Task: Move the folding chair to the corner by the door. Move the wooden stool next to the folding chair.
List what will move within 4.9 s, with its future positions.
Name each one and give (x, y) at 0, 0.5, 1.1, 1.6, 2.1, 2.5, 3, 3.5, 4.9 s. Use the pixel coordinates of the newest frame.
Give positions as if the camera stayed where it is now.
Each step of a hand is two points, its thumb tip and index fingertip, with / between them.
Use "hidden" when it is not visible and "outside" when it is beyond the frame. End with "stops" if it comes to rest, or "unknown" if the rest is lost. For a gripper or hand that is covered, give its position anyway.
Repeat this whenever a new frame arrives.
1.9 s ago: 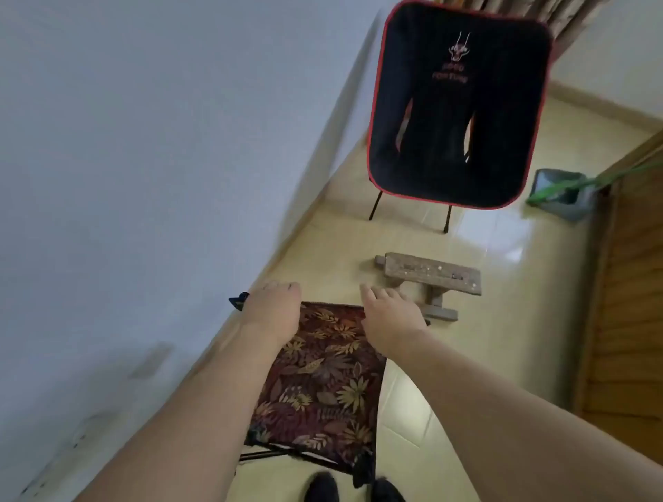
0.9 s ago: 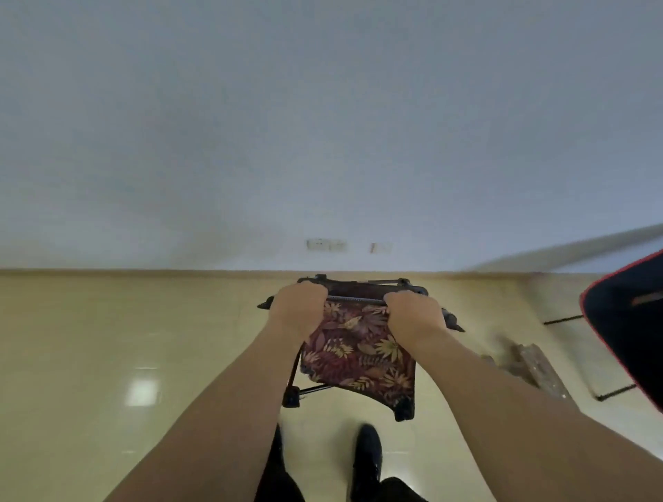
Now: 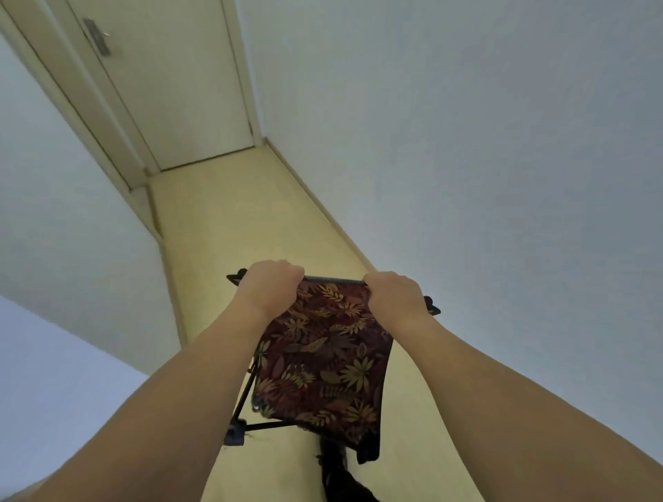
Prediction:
maroon leaf-patterned folding chair: (323, 352) (235, 183) (202, 103) (187, 67) (204, 66) (218, 81) (227, 100) (219, 68) hidden
left hand: (286, 279)/(291, 283) (197, 145)/(202, 150) (180, 80)/(184, 84) (173, 50)/(177, 54) (192, 56)/(193, 61) (207, 74)/(208, 79) (217, 95)/(217, 98) (219, 60)/(218, 66) (301, 96)/(310, 102)
right hand: (379, 289)/(373, 297) (268, 136)/(264, 140) (229, 80)/(226, 83) (213, 53)/(211, 56) (220, 55)/(218, 57) (229, 73)/(230, 76) (236, 91)/(237, 93) (229, 52)/(234, 56) (288, 100)/(298, 112)

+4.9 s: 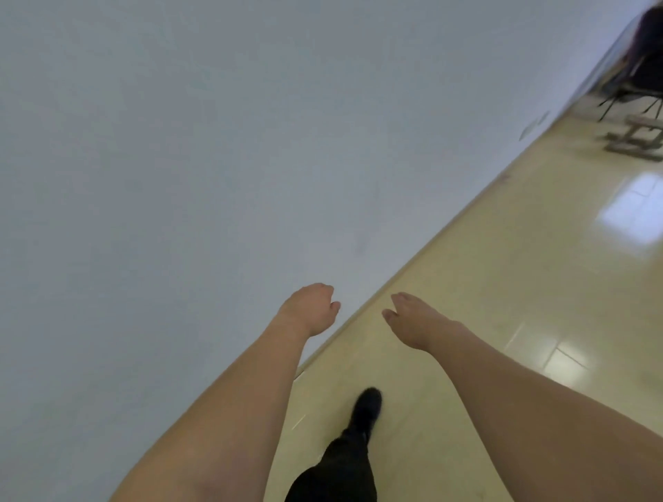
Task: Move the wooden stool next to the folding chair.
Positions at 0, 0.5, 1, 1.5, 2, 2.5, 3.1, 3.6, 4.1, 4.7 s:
small wooden stool: (639, 132) (639, 132) (639, 132) (639, 132) (639, 132) (639, 132) (639, 132) (639, 132) (639, 132) outside
left hand: (336, 300)/(326, 293) (445, 206)/(435, 206) (565, 145)/(551, 148) (649, 94)/(633, 99) outside outside outside outside outside outside
right hand: (386, 308)/(394, 292) (485, 216)/(491, 216) (605, 161)/(605, 164) outside outside outside outside outside outside outside

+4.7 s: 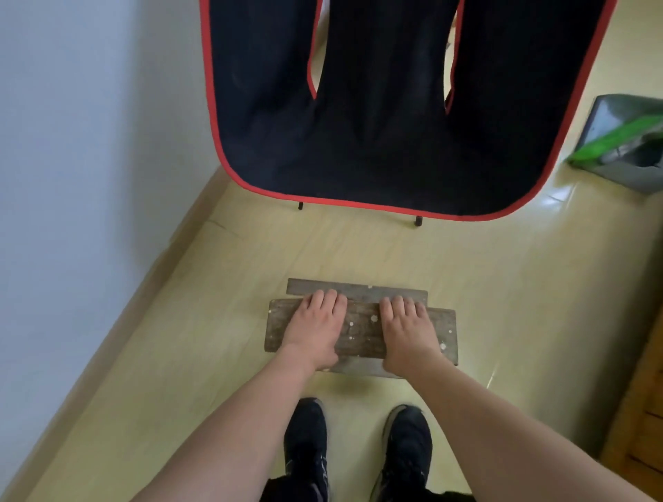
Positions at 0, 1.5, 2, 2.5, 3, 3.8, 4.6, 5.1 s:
small wooden stool: (360, 329) hidden hidden hidden hidden hidden hidden outside

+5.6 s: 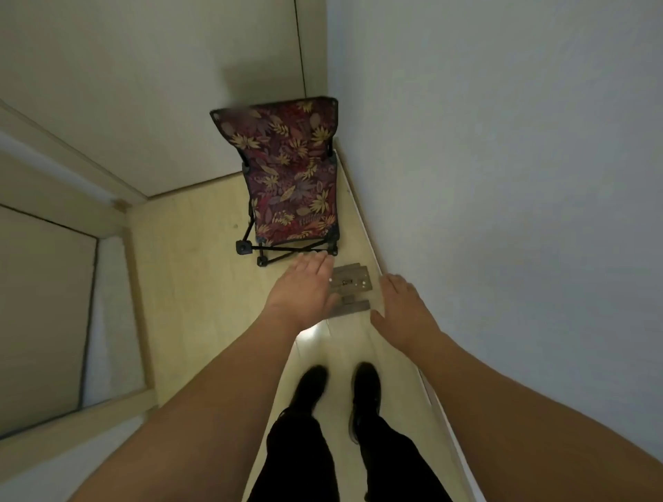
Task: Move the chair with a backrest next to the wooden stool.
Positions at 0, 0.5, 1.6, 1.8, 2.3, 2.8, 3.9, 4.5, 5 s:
left hand: (338, 288)/(330, 248) (410, 374)/(420, 315) unknown
right hand: (372, 306)/(381, 269) (479, 468)/(513, 421) unknown

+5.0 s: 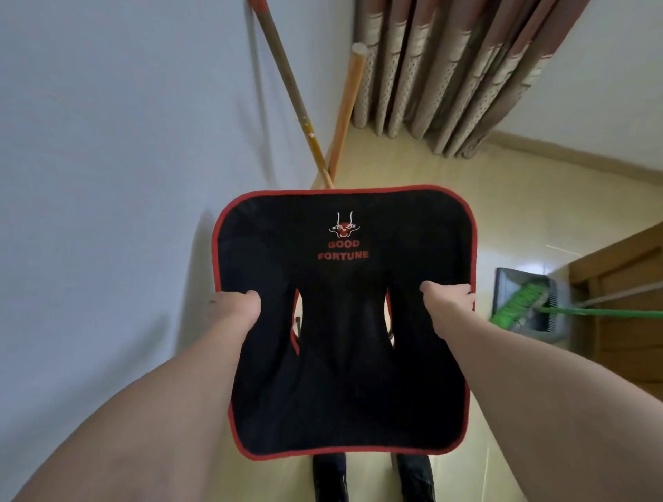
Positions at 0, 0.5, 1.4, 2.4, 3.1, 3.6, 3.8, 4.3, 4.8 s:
black camping chair with red trim: (345, 316) (343, 310) (358, 435) hidden hidden hidden hidden hidden hidden
left hand: (249, 293)/(219, 300) (271, 306)/(250, 305) outside unknown
right hand: (425, 288)/(466, 290) (413, 293)/(428, 299) (508, 359)/(495, 328) unknown

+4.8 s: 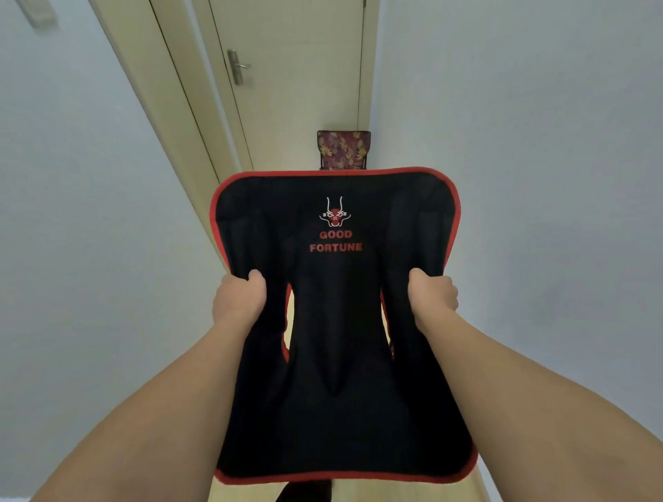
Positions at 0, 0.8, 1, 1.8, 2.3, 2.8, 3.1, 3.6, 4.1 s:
black camping chair with red trim: (336, 319) (263, 146) (261, 131) (255, 139) (264, 153) stops
left hand: (252, 274)/(233, 281) (212, 119)/(204, 134) (216, 105)/(209, 120) (231, 128)/(225, 142) (240, 148)/(232, 155) (240, 151)/(229, 159) (250, 138)/(240, 143) (286, 104)/(282, 108) (349, 126)/(358, 124)
right hand: (415, 278)/(422, 284) (306, 133)/(317, 138) (299, 123)/(310, 126) (280, 141)/(291, 149) (286, 151)/(296, 154) (283, 147)/(296, 154) (283, 131)/(292, 140) (299, 107)/(308, 113) (351, 138)/(370, 143)

